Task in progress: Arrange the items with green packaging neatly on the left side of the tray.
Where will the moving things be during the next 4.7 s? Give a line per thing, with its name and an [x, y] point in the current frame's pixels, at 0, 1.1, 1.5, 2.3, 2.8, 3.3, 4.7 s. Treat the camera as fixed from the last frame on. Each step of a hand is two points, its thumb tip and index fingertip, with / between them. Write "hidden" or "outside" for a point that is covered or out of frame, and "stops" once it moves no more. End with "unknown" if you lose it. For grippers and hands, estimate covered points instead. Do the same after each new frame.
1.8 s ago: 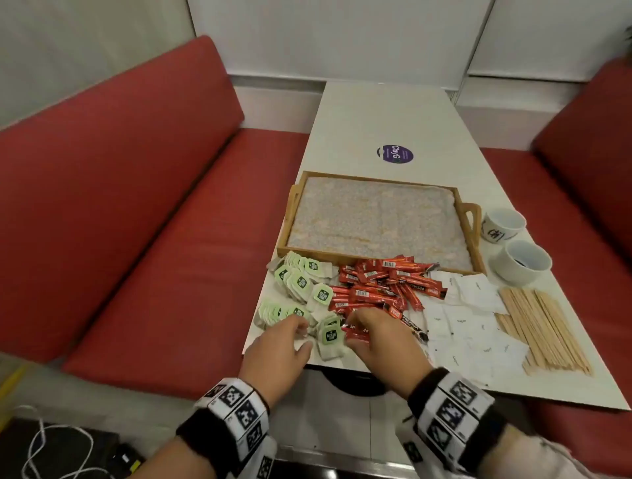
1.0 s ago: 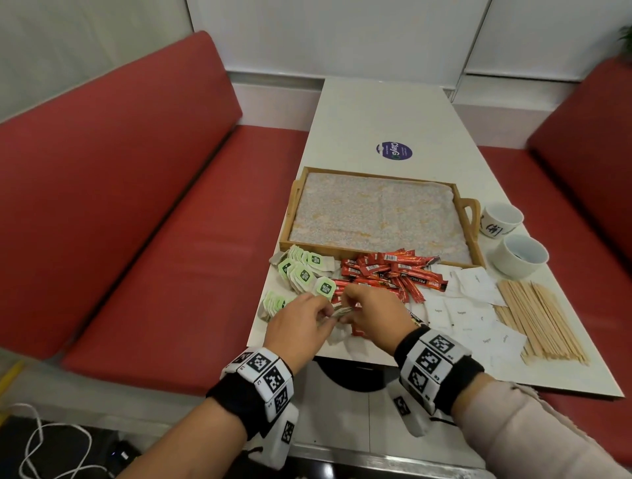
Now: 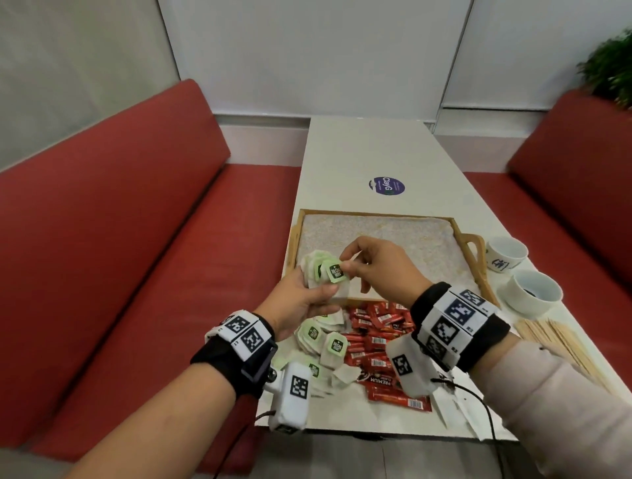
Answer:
small stack of green tea bags: [323, 270] [305, 234] [315, 231] [291, 213] [289, 207] [291, 208] [283, 197]
green tea bag: hidden [321, 228] [331, 226] [320, 210] [311, 214] [310, 218] [308, 206]
left hand: [338, 286]/[340, 266] [324, 235]/[325, 230] [331, 229]/[331, 226] [307, 213]/[305, 213] [302, 206]/[302, 210] [303, 207]/[304, 210] [290, 199]/[294, 198]
right hand: [341, 261]/[343, 261] [335, 236]/[341, 220] [330, 241]/[344, 228] [325, 197]/[327, 199] [312, 204]/[314, 204] [313, 207]/[313, 208] [320, 186]/[323, 188]

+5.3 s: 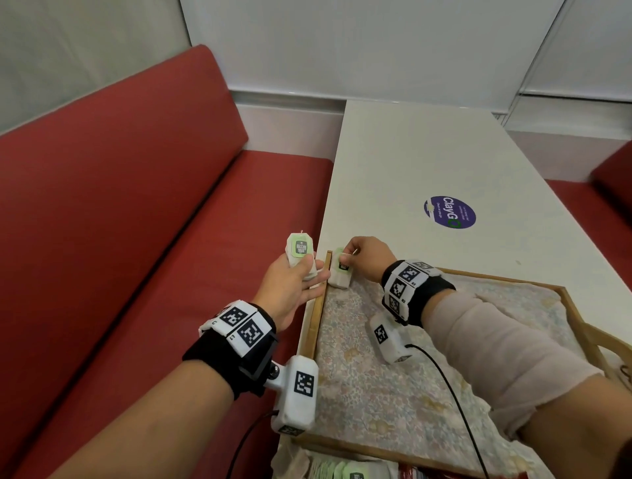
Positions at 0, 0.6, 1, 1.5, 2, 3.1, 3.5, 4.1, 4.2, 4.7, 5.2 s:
small stack of green tea bags: [300, 252] [300, 255] [313, 254] [313, 261] [309, 254] [312, 257] [312, 256] hidden hidden hidden hidden
green tea bag: hidden hidden [316, 252] [331, 261] [344, 268] [339, 274] [339, 281] hidden hidden hidden hidden
green tea bag: hidden hidden hidden hidden hidden hidden hidden [343, 270] [344, 273] [338, 283] [335, 285]
left hand: [310, 254]/[314, 249] [313, 256]/[317, 255] [321, 264]/[330, 250] [327, 263]/[332, 258] [309, 252]/[319, 252] [312, 254]/[324, 254] [311, 253]/[322, 253] [327, 272]/[327, 265] [325, 283]/[325, 269] [325, 289]/[325, 271] [325, 290]/[325, 275]
right hand: [340, 257]/[346, 259] [341, 248]/[347, 250] [333, 233]/[331, 241] [334, 247]/[337, 247] [349, 253]/[354, 255] [335, 301]/[338, 283] [332, 274]/[336, 263] [344, 261]/[348, 260] [346, 267]/[351, 265] [335, 276]/[340, 270] [332, 303]/[338, 286]

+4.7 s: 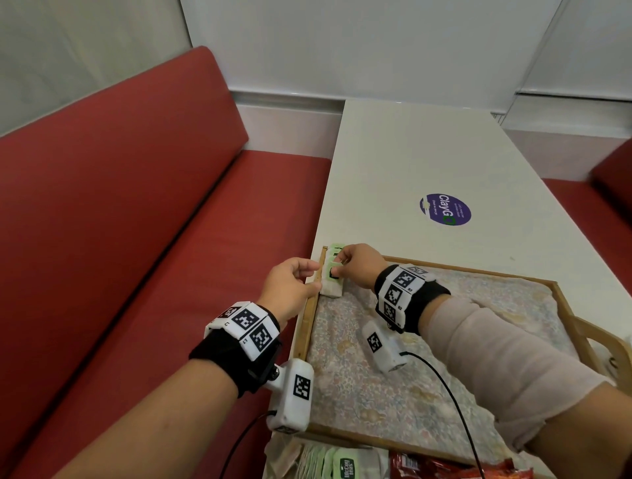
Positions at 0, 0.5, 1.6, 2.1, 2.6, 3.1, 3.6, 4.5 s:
left hand: [320, 283]/[320, 266] [320, 284]/[319, 269] [298, 405]/[299, 387] outside outside outside outside outside
right hand: [330, 271]/[335, 265] [326, 297]/[333, 280] [330, 468]/[336, 444] outside outside outside outside outside

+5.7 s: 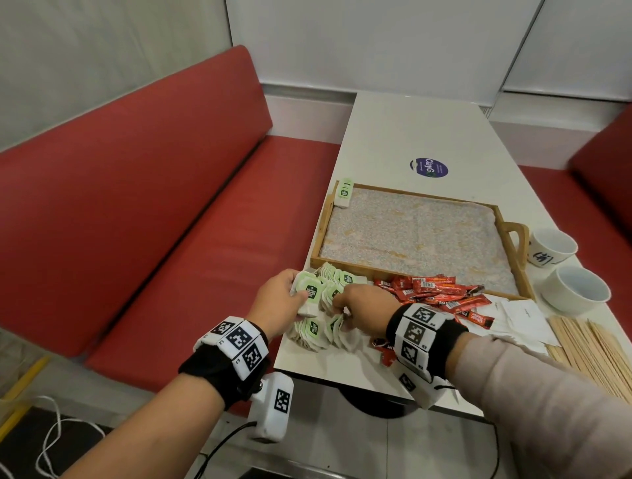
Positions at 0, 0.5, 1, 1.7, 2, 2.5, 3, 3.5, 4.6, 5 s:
thick stack of green tea bags: [307, 293] [342, 268] [338, 231] [321, 199] [323, 190] [322, 187] [318, 186] [316, 181] [316, 187] [316, 187]
green tea bag: hidden hidden hidden [359, 190] [347, 192] [342, 196] [340, 191] [340, 191] hidden hidden
green tea bag: hidden hidden hidden hidden hidden hidden hidden [332, 179] [341, 205] [341, 205]
left hand: [306, 292]/[313, 283] [337, 253]/[345, 252] [339, 226]/[343, 222] [319, 193]/[322, 190] [321, 184]/[323, 182] [320, 181]/[324, 178] [317, 180]/[319, 179] [317, 175]/[321, 173] [313, 181]/[316, 179] [314, 181]/[317, 179]
right hand: [341, 326]/[334, 314] [346, 270]/[358, 268] [340, 227]/[357, 226] [364, 193]/[368, 192] [348, 198]/[353, 195] [342, 200]/[348, 195] [339, 171]/[343, 180] [338, 172]/[342, 174] [344, 199]/[347, 198] [343, 197]/[351, 199]

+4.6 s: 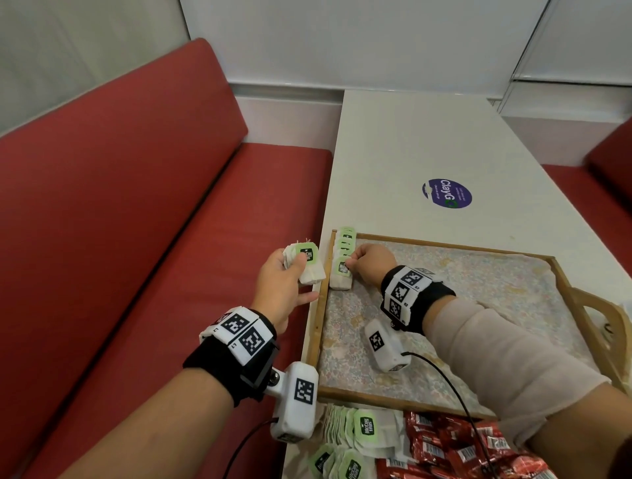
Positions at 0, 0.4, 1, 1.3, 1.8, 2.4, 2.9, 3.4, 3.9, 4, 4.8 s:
thick stack of green tea bags: [305, 261] [306, 261] [312, 260] [304, 260] [304, 264] [305, 265] [307, 268] [322, 267] [308, 261] [308, 262] [302, 267]
green tea bag: hidden hidden [327, 264] [345, 255] [342, 286] [342, 282] [344, 288] [344, 288] [344, 288] [344, 288] hidden
green tea bag: hidden hidden hidden hidden hidden hidden hidden [329, 264] [351, 260] [355, 266] [341, 291]
left hand: [301, 254]/[306, 249] [302, 253]/[306, 248] [319, 252]/[317, 249] [304, 250]/[311, 248] [304, 253]/[310, 250] [304, 254]/[311, 254] [308, 254]/[314, 257] [321, 268]/[328, 256] [316, 257]/[319, 250] [314, 257]/[316, 250] [308, 261]/[310, 253]
right hand: [345, 261]/[351, 263] [344, 259]/[356, 265] [328, 254]/[332, 262] [351, 245]/[356, 253] [346, 279]/[353, 278] [344, 275]/[353, 271] [339, 249]/[346, 257] [328, 258]/[337, 256] [356, 252]/[359, 249] [361, 260]/[363, 255] [342, 282]/[348, 279]

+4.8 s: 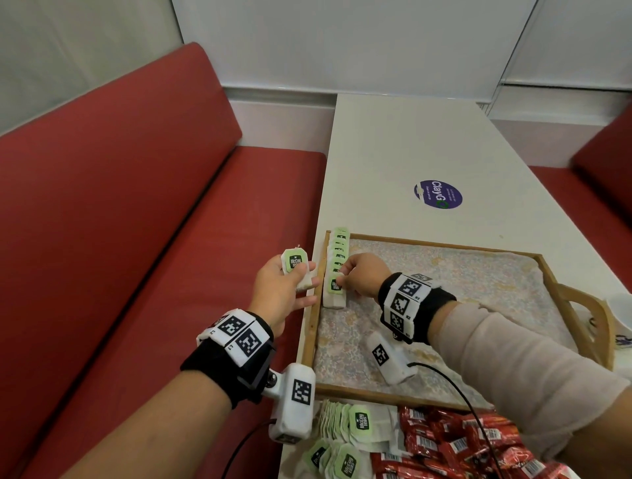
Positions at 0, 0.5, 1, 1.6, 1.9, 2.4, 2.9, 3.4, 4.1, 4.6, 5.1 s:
green tea bag: hidden hidden hidden [337, 290] [333, 307] [331, 302] [333, 296] [333, 305] stops
left hand: [302, 261]/[304, 253] [300, 262]/[305, 257] [294, 260]/[304, 254] [316, 277]/[315, 261] [312, 282]/[316, 265] [310, 281]/[324, 278] [331, 301]/[347, 302] [312, 341]/[325, 337] [276, 458]/[300, 452] outside outside
right hand: [336, 282]/[342, 278] [334, 298]/[342, 294] [326, 268]/[340, 270] [343, 284]/[346, 280] [339, 300]/[341, 296] [337, 294]/[344, 288] [336, 291]/[346, 283] [337, 345]/[345, 338] outside outside outside

